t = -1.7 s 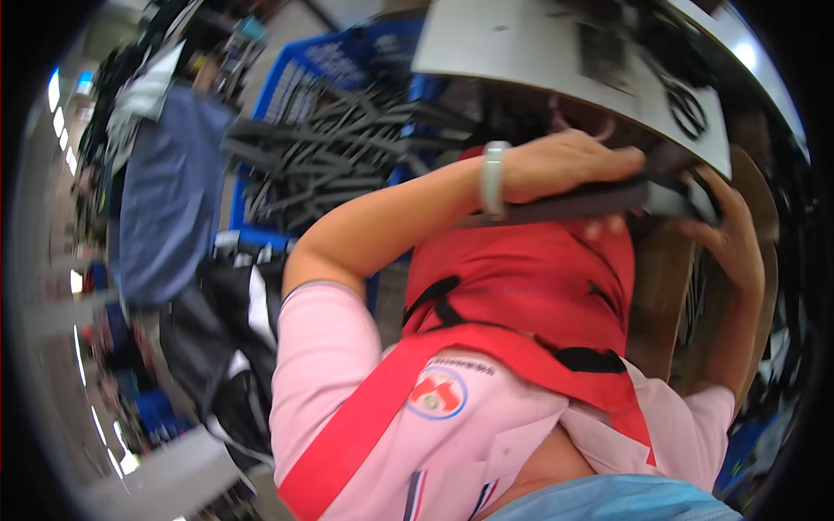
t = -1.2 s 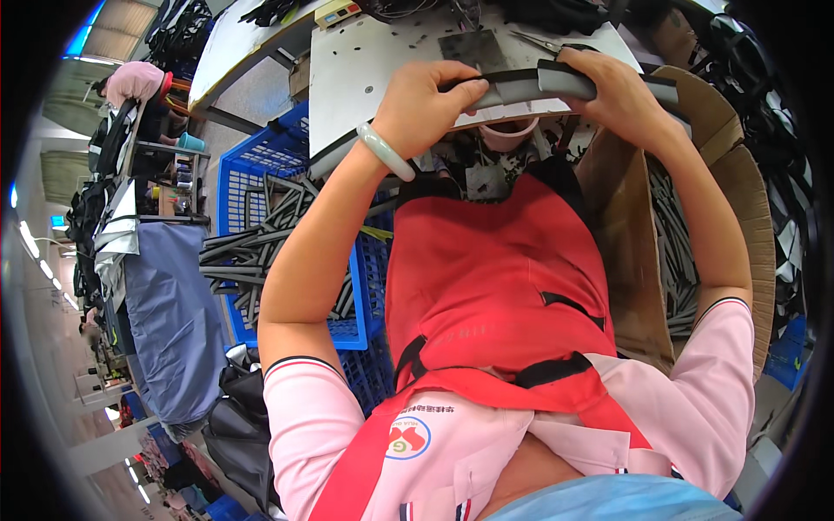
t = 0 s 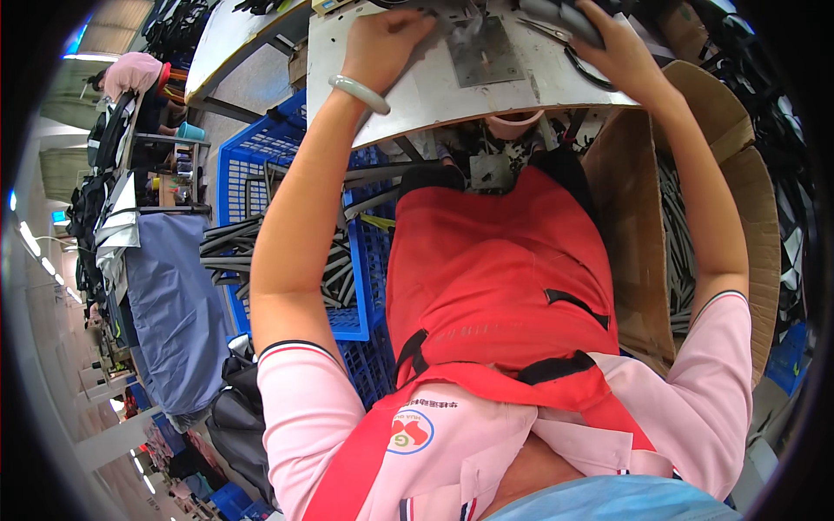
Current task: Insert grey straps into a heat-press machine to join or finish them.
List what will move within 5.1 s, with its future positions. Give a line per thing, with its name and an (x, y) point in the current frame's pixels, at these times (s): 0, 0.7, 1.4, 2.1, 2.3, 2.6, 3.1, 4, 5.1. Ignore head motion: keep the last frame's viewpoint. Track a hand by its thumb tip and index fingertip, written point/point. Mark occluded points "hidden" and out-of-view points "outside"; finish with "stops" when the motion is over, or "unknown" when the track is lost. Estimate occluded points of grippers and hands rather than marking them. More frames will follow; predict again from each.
bundle of grey straps: (573, 18) (591, 61) (580, 12) (542, 147) (564, 89) (605, 57) (598, 30) (543, 169) (626, 54)
grey strap with black edge: hidden (413, 99) (429, 45) (504, 116) hidden hidden hidden hidden hidden
grey strap with black edge: hidden hidden hidden hidden (423, 152) (424, 84) (417, 53) (467, 139) hidden
left hand: (429, 24)/(428, 25) (482, 76)/(479, 77) (474, 22)/(478, 24) (536, 69)/(527, 72) (467, 126)/(461, 137) (477, 72)/(474, 67) (460, 32)/(457, 34) (514, 86)/(503, 84) (481, 37)/(474, 34)
right hand: (575, 47)/(575, 8) (592, 82)/(585, 38) (584, 38)/(583, 4) (471, 164)/(463, 154) (567, 107)/(563, 78) (609, 83)/(614, 39) (595, 57)/(610, 34) (507, 171)/(494, 160) (603, 55)/(600, 36)

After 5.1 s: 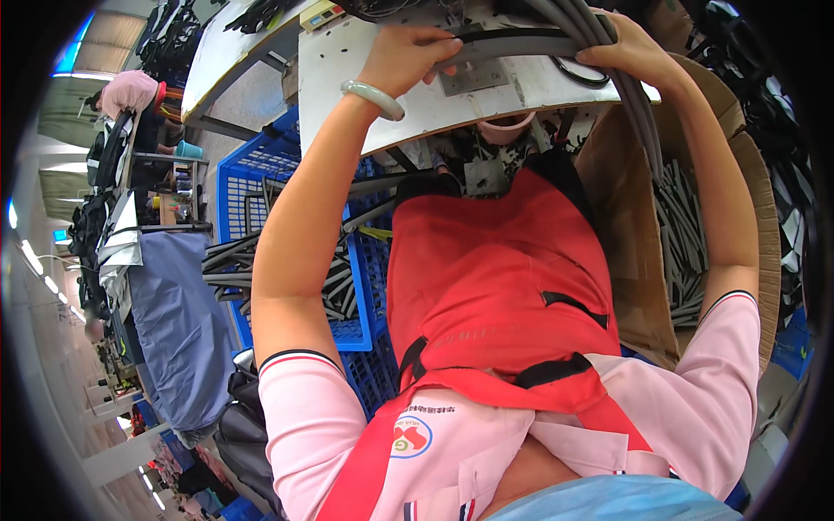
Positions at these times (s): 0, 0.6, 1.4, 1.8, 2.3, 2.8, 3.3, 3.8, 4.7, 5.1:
bundle of grey straps: (606, 49) (605, 43) (584, 96) (609, 67) (605, 44) (596, 38) (702, 181) (693, 212) hidden hidden
bundle of grey straps: hidden hidden (429, 176) (393, 89) (384, 68) (376, 69) (363, 107) (358, 105) (537, 179) (576, 185)
left hand: (461, 45)/(454, 42) (443, 29)/(450, 30) (450, 156)/(452, 161) (435, 64)/(431, 61) (422, 41)/(423, 41) (415, 40)/(418, 37) (357, 99)/(358, 105) (358, 99)/(358, 104) (475, 229)/(476, 231) (503, 201)/(495, 218)
right hand: (582, 52)/(579, 34) (583, 47)/(583, 27) (587, 119)/(572, 69) (596, 75)/(601, 65) (585, 48)/(583, 36) (581, 47)/(576, 34) (744, 120)/(747, 125) (722, 196)/(744, 173) (550, 256)/(543, 248) (543, 201)/(537, 176)

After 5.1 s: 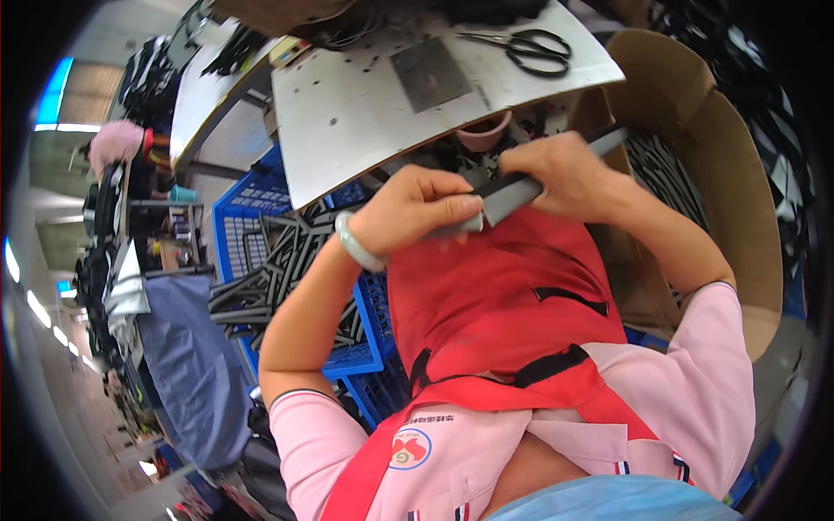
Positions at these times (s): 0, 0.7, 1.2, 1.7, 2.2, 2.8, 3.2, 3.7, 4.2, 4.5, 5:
bundle of grey straps: (550, 176) (515, 37) (487, 18) (494, 147) (543, 103) (535, 43) (513, 31) (497, 16) (432, 152) (422, 190) (413, 201)
grey strap with black edge: hidden hidden hidden hidden (382, 174) (370, 103) (367, 93) (356, 103) (381, 143) (397, 161) (386, 175)
left hand: (478, 203)/(474, 221) (423, 59)/(421, 61) (393, 46)/(399, 51) (467, 101)/(467, 101) (426, 142)/(418, 96) (418, 72)/(415, 72) (404, 61)/(405, 61) (370, 50)/(383, 55) (368, 74)/(387, 83) (371, 96)/(393, 107) (346, 110)/(366, 99)
right hand: (520, 198)/(511, 175) (479, 52)/(462, 25) (472, 27)/(470, 6) (453, 173)/(440, 160) (519, 131)/(507, 90) (508, 61)/(495, 27) (494, 49)/(486, 17) (500, 34)/(503, 4) (409, 186)/(418, 165) (388, 204)/(400, 204) (389, 213)/(385, 212)

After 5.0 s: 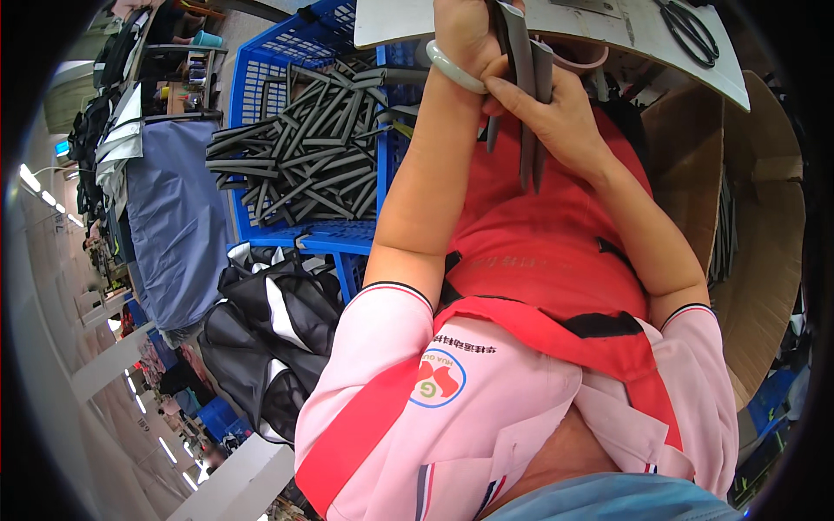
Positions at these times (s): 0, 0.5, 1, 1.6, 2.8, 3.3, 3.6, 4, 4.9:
bundle of grey straps: (530, 85) (535, 82) (532, 89) (534, 95) (530, 89) (564, 86) (572, 92) (574, 111) (709, 31)
grey strap with black edge: (496, 46) (499, 51) (501, 54) (503, 60) (498, 59) (487, 54) (487, 45) (563, 98) hidden
left hand: outside outside outside outside outside outside outside (611, 62)/(612, 62) outside
right hand: (496, 84)/(488, 82) (499, 89)/(499, 88) (495, 95)/(496, 93) (496, 98)/(499, 98) (500, 99)/(505, 91) (525, 96)/(516, 93) (542, 110)/(533, 90) (505, 113)/(495, 97) (669, 11)/outside

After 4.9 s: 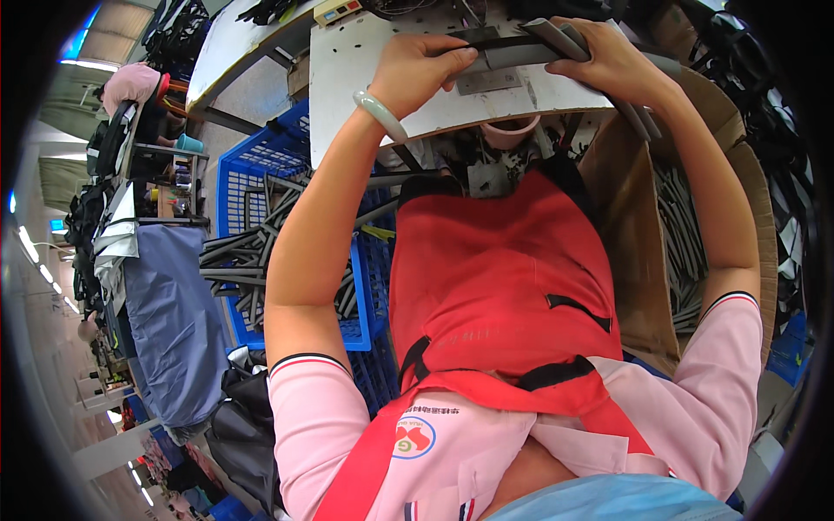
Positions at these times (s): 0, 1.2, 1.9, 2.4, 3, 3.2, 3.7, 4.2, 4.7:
bundle of grey straps: (593, 59) (597, 29) (599, 86) (600, 52) (624, 42) (542, 167) (597, 96) (614, 53) (618, 44)
grey strap with black edge: hidden hidden (420, 127) (417, 70) (393, 68) (454, 144) hidden hidden hidden
left hand: (476, 56)/(468, 54) (432, 24)/(435, 27) (473, 99)/(474, 108) (471, 44)/(467, 43) (427, 30)/(428, 41) (512, 77)/(498, 79) (472, 115)/(473, 122) (473, 45)/(470, 47) (459, 25)/(465, 33)
right hand: (552, 61)/(547, 25) (592, 47)/(583, 23) (579, 89)/(566, 38) (580, 63)/(575, 44) (591, 49)/(561, 11) (499, 174)/(493, 160) (590, 112)/(577, 73) (588, 60)/(579, 37) (585, 42)/(571, 22)

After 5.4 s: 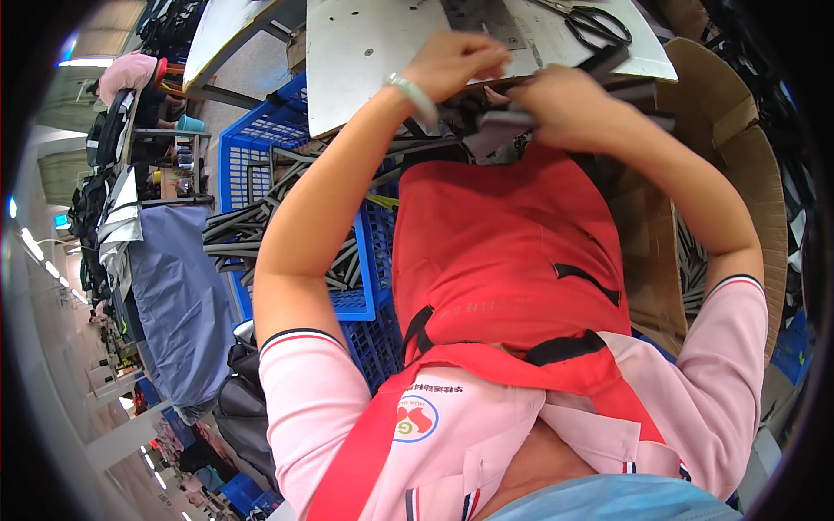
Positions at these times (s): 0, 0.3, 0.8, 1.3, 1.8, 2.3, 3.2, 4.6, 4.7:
bundle of grey straps: (567, 107) (635, 64) (642, 30) (642, 16) (702, 124) (696, 188) (717, 194) hidden hidden
grey strap with black edge: hidden (429, 98) (422, 33) (418, 20) (378, 57) (382, 67) (579, 190) (585, 13) (580, 9)
left hand: (503, 57)/(505, 63) (483, 77)/(481, 80) (478, 9)/(475, 8) outside (388, 34)/(391, 42) (394, 52)/(387, 55) (586, 196)/(597, 182) (489, 10)/(483, 12) (486, 10)/(480, 9)
right hand: (542, 120)/(524, 104) (632, 82)/(623, 53) (620, 35)/(607, 20) (611, 15)/outside (683, 57)/(674, 34) (694, 206)/(703, 190) (552, 212)/(541, 197) (536, 18)/outside (533, 16)/outside

